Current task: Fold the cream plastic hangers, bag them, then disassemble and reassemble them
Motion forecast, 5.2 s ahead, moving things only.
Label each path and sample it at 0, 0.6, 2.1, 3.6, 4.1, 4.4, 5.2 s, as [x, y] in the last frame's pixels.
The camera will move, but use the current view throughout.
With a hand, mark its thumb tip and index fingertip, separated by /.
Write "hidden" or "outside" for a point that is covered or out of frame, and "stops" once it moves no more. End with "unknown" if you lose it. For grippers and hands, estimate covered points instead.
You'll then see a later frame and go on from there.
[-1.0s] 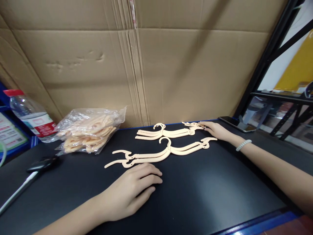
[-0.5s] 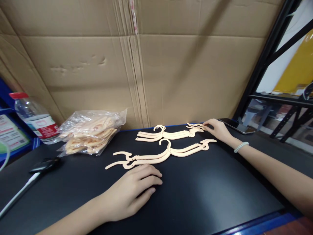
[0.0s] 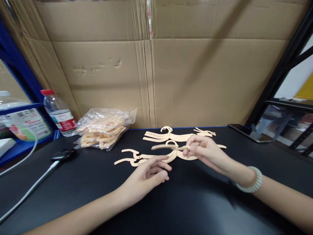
cream plastic hanger body: [170, 137] [170, 137] [183, 134] [175, 129] [184, 126] [180, 134] [176, 159]
cream hanger end piece: [176, 148] [154, 159] [130, 141] [124, 147] [131, 147] [137, 159] [132, 162]
left hand: [169, 173]/[171, 160] [163, 161]/[159, 170] [141, 145]/[137, 148] [141, 151]/[136, 154] [149, 169]/[153, 171] [147, 159]/[145, 153] [145, 169]/[150, 166]
right hand: [187, 148]/[188, 148] [190, 138]/[193, 142] [198, 138]/[197, 138] [199, 141]/[194, 138] [204, 138]/[202, 139] [200, 145]/[204, 148] [202, 166]/[204, 167]

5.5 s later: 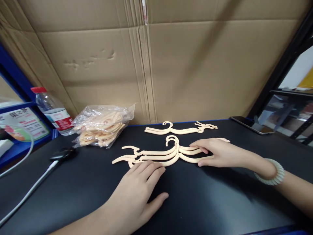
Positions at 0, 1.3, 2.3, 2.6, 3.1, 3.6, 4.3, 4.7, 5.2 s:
cream plastic hanger body: [178, 154] [179, 147] stops
cream hanger end piece: [130, 161] [133, 154] stops
cream hanger end piece: [209, 127] [209, 127] [209, 127] [209, 127] [209, 127] [209, 127] [209, 127] [210, 126] [177, 128]
left hand: [165, 193]/[169, 173] [159, 177]/[166, 176] [158, 175]/[155, 183] [159, 173]/[149, 183] [156, 171]/[153, 181] [158, 175]/[159, 176] [157, 175]/[159, 177] [157, 175]/[160, 177] [166, 169]/[167, 152]
right hand: [198, 163]/[190, 148] [202, 142]/[200, 147] [208, 168]/[204, 175] [208, 169]/[204, 175] [203, 172]/[205, 171] [200, 169]/[203, 170] [216, 123]/[211, 122] [214, 125]/[212, 128] [191, 133]/[189, 136]

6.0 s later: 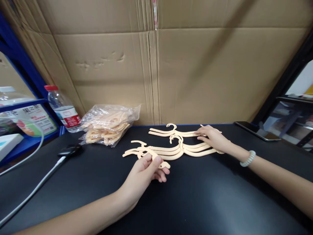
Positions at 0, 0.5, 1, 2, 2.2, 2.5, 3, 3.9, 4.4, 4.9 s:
cream plastic hanger body: [175, 132] [175, 127] [185, 125] [193, 136] [193, 137] [191, 139] [186, 135] [184, 136] [183, 160] [185, 155]
cream hanger end piece: [155, 156] [148, 158] [134, 144] [138, 145] [139, 146] [136, 147] [133, 146] [136, 164] [140, 165] [137, 159]
left hand: [165, 156]/[163, 165] [167, 162]/[162, 166] [148, 144]/[146, 149] [151, 149]/[146, 150] [151, 150]/[147, 151] [151, 154]/[144, 155] [150, 153]/[142, 151] [166, 195]/[179, 189] [162, 181]/[172, 182] [161, 179]/[172, 178]
right hand: [198, 137]/[194, 136] [198, 132]/[198, 134] [205, 135]/[202, 134] [206, 138]/[205, 138] [206, 138]/[205, 138] [206, 139]/[205, 139] [207, 140]/[204, 139] [207, 150]/[209, 150] [213, 163]/[213, 164] [215, 162]/[212, 159]

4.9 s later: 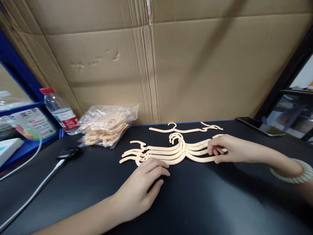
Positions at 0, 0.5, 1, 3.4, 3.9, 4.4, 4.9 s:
cream hanger end piece: [212, 127] [212, 127] [212, 127] [212, 127] [209, 125] [212, 121] [173, 138]
right hand: [216, 160]/[213, 158] [213, 154]/[215, 155] [214, 150]/[212, 149] [211, 127]/[213, 130] [213, 127]/[212, 128] [211, 123]/[212, 123] [177, 144]/[172, 140]

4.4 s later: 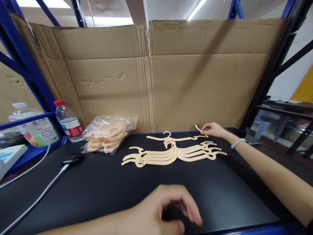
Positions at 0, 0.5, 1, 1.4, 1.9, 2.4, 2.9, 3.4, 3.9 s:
cream plastic hanger body: [169, 138] [169, 138] [169, 138] [168, 137] [180, 128] [184, 145] [183, 149] [183, 150] [181, 154]
cream hanger end piece: [201, 131] [165, 145] [152, 162] [154, 163] [138, 153] [134, 156] [134, 158] [135, 159] [134, 162]
left hand: [189, 213]/[198, 211] [170, 167]/[170, 161] [165, 164]/[161, 166] [167, 167]/[163, 170] [154, 159]/[150, 159] [145, 160]/[142, 161] [145, 163]/[143, 164] [145, 164]/[142, 165] [146, 168]/[140, 167]
right hand: [200, 133]/[201, 133] [167, 149]/[164, 146] [175, 137]/[171, 135] [179, 139]/[179, 140] [191, 138]/[189, 135] [192, 151]/[189, 152] [193, 151]/[189, 153] [193, 152]/[188, 153] [193, 155]/[186, 154]

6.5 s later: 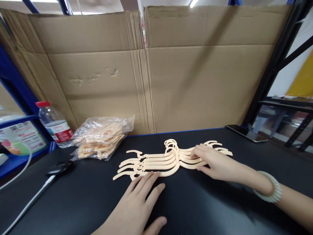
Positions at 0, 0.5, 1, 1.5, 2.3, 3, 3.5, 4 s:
cream plastic hanger body: [178, 155] [177, 148] [178, 146] [177, 146] [178, 144] stops
cream plastic hanger body: [178, 159] [178, 151] [178, 148] [178, 148] [178, 147] stops
cream plastic hanger body: [179, 163] [178, 154] [178, 151] [178, 151] [179, 149] stops
cream hanger end piece: [134, 163] [136, 157] [139, 154] [139, 154] [140, 152] stops
cream hanger end piece: [134, 168] [136, 160] [138, 157] [138, 156] [140, 154] stops
cream hanger end piece: [131, 175] [135, 163] [137, 160] [137, 159] [139, 156] stops
cream plastic folding hanger: [177, 152] [177, 146] [177, 143] [177, 143] stops
cream plastic folding hanger: [176, 149] [176, 143] [176, 140] stops
left hand: [161, 218]/[167, 188] [161, 199]/[166, 177] [158, 190]/[163, 170] [157, 189]/[163, 171] [159, 187]/[163, 167] [157, 183]/[165, 174] [155, 184]/[164, 177] [155, 184]/[165, 177]
right hand: [201, 165]/[194, 162] [191, 157]/[184, 146] [188, 155]/[184, 143] [190, 153]/[185, 143] [187, 159]/[184, 143] [192, 152]/[186, 149] [195, 155]/[189, 155] [197, 153]/[192, 153]

